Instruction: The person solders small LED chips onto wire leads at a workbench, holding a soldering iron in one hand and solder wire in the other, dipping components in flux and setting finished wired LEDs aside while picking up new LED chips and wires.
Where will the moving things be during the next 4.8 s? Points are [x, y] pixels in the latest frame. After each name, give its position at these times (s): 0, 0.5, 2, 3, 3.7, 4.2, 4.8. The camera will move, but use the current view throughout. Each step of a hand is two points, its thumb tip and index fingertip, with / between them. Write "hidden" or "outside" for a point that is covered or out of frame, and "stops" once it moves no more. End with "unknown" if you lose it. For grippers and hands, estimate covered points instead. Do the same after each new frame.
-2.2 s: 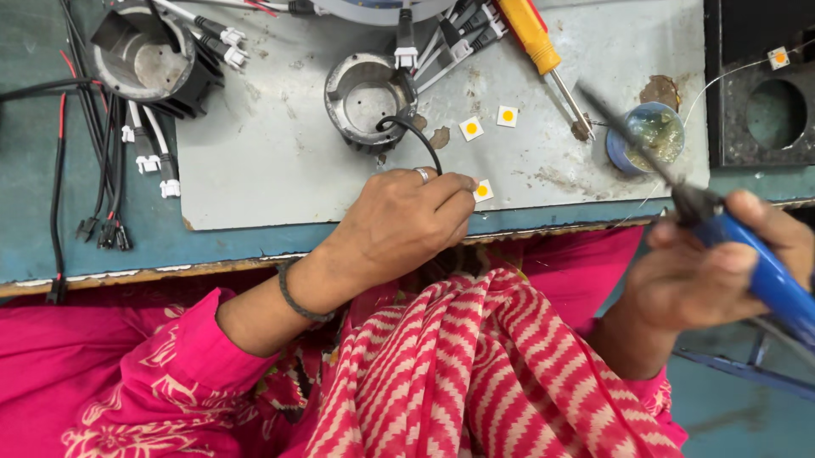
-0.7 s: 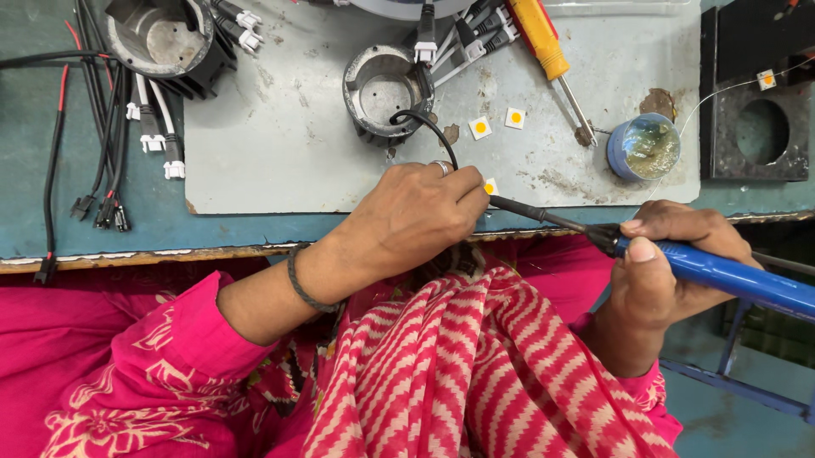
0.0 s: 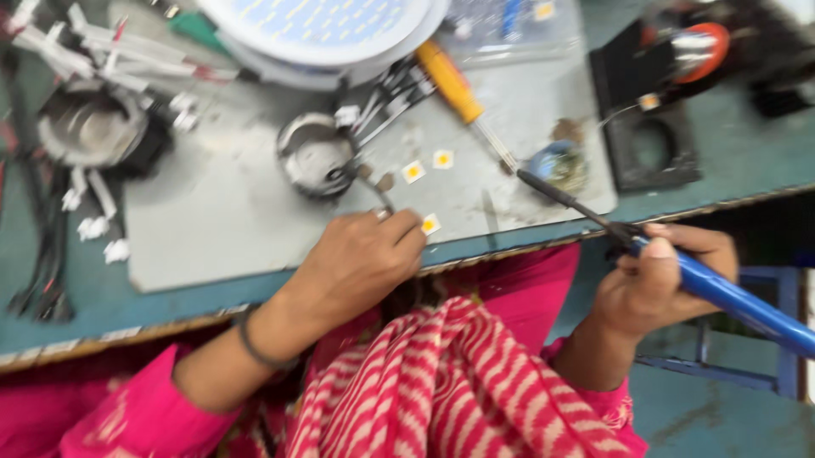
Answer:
blue soldering iron: [662, 257] [632, 242] [635, 240] [617, 241] [615, 282] [593, 280] [592, 278]
left hand: [408, 247]/[403, 248] [411, 250]/[402, 249] [415, 258]/[406, 251] stops
right hand: [666, 245]/[667, 243] [616, 217]/[622, 216] [625, 214]/[632, 214] [600, 220]/[608, 218] [630, 275]/[644, 263] [586, 271]/[597, 261] [588, 268]/[598, 259]

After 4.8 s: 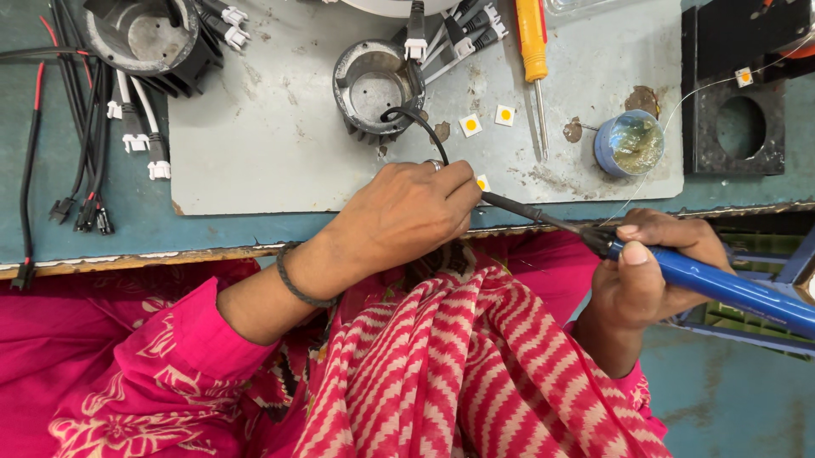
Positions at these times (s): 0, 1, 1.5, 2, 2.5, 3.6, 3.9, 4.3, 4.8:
blue soldering iron: [643, 254] [638, 252] [670, 231] [544, 163] [545, 151] [545, 164] [548, 164] [632, 197] [673, 250]
black cable with wire leads: [430, 131] [431, 130] [432, 124] [430, 105] [434, 101] [439, 117] [440, 118] [437, 115] [440, 111]
white and yellow LED chip: [481, 184] [481, 184] [481, 184] [481, 192] [472, 199] [480, 200] [480, 199] [477, 193] [477, 193]
left hand: [459, 211]/[455, 199] [457, 208]/[453, 198] [458, 201]/[452, 195] [462, 183]/[441, 183] [470, 189]/[474, 174] [462, 216]/[453, 201] [460, 216]/[458, 198] [452, 207]/[448, 195] [452, 204]/[452, 191]
right hand: [642, 244]/[651, 236] [635, 244]/[635, 239] [681, 238]/[699, 215] [510, 186]/[528, 166] [478, 196]/[527, 161] [488, 197]/[528, 169] [489, 200]/[530, 173] [613, 218]/[647, 187] [702, 239]/[707, 231]

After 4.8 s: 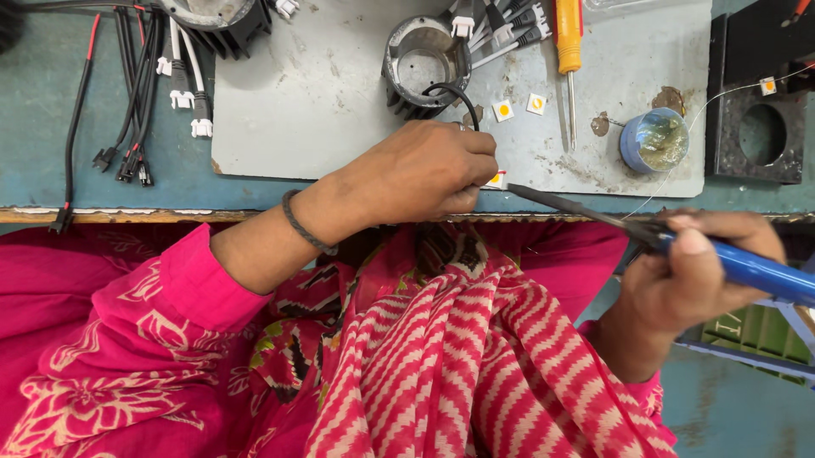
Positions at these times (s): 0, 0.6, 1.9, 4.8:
blue soldering iron: [681, 247] [652, 237] [652, 242] [700, 341]
right hand: [710, 235]/[715, 230] [652, 218]/[656, 215] [643, 226]/[657, 218] [682, 373]/[700, 360]

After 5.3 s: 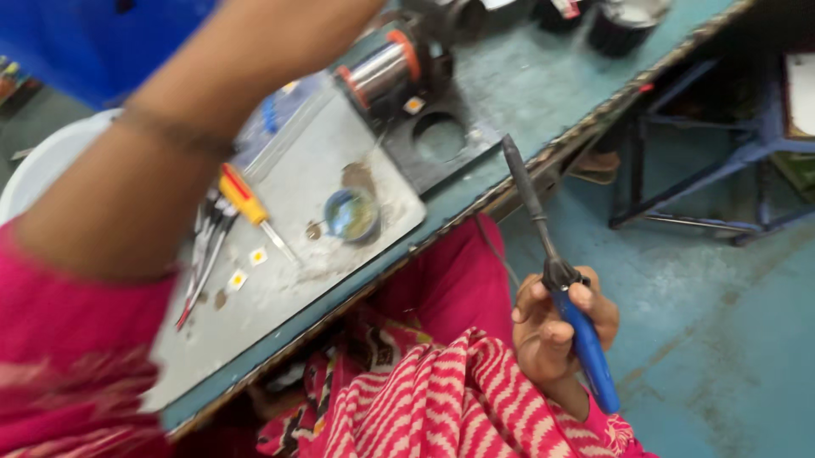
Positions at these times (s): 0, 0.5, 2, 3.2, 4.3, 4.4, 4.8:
blue soldering iron: [562, 282] [517, 204] [433, 166] [348, 219] [349, 212] [360, 202] [438, 153]
blue flux tub: [352, 215] [352, 215] [349, 211] [275, 281] [292, 272] [300, 261] [355, 189]
black cable with wire leads: hidden hidden [232, 305] [224, 284] [212, 287] [205, 288] [204, 288]
right hand: [565, 339]/[589, 298] [532, 203]/[507, 206] [389, 235]/[409, 181] [340, 305]/[320, 261] [340, 299]/[327, 245] [345, 285]/[340, 229] [393, 200]/[414, 154]

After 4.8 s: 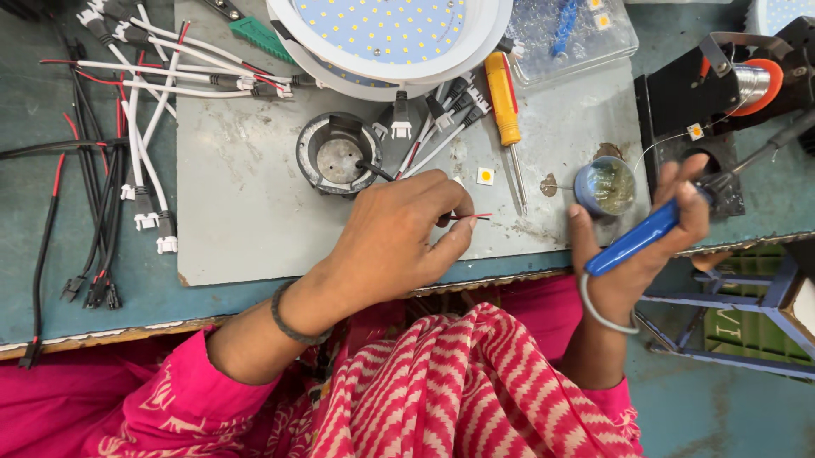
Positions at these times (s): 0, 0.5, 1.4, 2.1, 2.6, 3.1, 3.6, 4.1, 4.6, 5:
blue soldering iron: [688, 204] [546, 178] [533, 201] [652, 284] [624, 275] [664, 282] [690, 271] [681, 263] [639, 295] [626, 285]
black cable with wire leads: [385, 176] [379, 166] [398, 190] [405, 183] [408, 182] [407, 181] [395, 191] [396, 190] [408, 183] [407, 182]
white and yellow LED chip: [485, 177] [488, 208] [476, 232] stops
left hand: [467, 223]/[459, 215] [452, 217]/[439, 205] [449, 260]/[443, 239] [456, 256]/[451, 238] [461, 256]/[449, 240] [456, 255]/[446, 241] [441, 261]/[435, 244] [444, 257]/[435, 244] [457, 249]/[446, 242] [460, 251]/[450, 240]
right hand: [573, 200]/[674, 192] [502, 211]/[525, 193] [479, 241]/[518, 224] [681, 282]/[675, 279] [637, 264]/[646, 260] [704, 275]/[710, 272] [686, 250]/[678, 252] [681, 245]/[673, 249] [660, 285]/[672, 282] [628, 275]/[625, 271]

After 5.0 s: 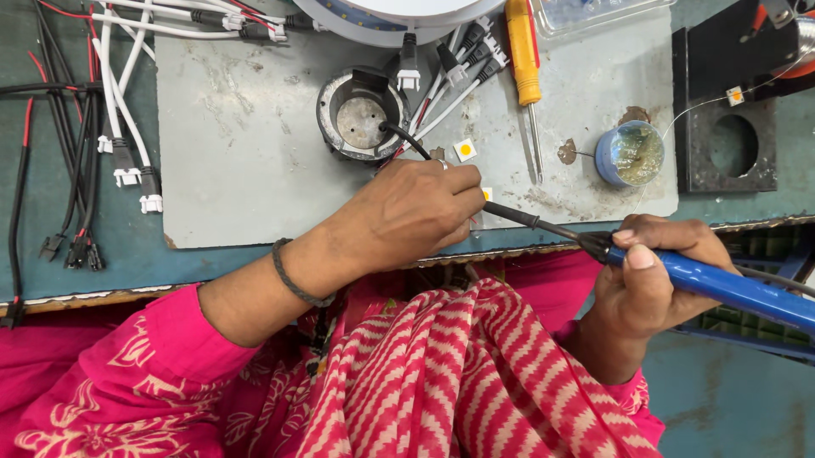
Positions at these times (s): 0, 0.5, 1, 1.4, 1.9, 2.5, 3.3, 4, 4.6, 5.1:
blue soldering iron: [643, 262] [649, 261] [657, 263] [647, 264] [665, 266] [543, 181] [528, 159] [517, 164] [519, 168] [590, 181]
black cable with wire leads: [415, 145] [415, 145] [416, 144] [415, 145] [415, 143] [415, 126] [405, 114] [405, 125] [410, 133] [417, 127]
white and yellow LED chip: [486, 195] [486, 195] [486, 195] [486, 195] [486, 195] [480, 204] [461, 203] [454, 200] stops
left hand: [469, 222]/[459, 209] [470, 222]/[462, 207] [473, 219]/[465, 206] [471, 216]/[463, 205] [471, 220]/[465, 206] [460, 209]/[458, 193] [445, 196]/[461, 186] [436, 211]/[434, 199] [433, 214]/[430, 198] [435, 218]/[433, 200]
right hand: [648, 252]/[643, 247] [662, 247]/[669, 246] [670, 249]/[688, 246] [648, 250]/[669, 248] [702, 260]/[721, 255] [509, 211]/[531, 191] [464, 200]/[513, 169] [460, 201]/[504, 172] [457, 203]/[506, 179] [532, 199]/[584, 184]

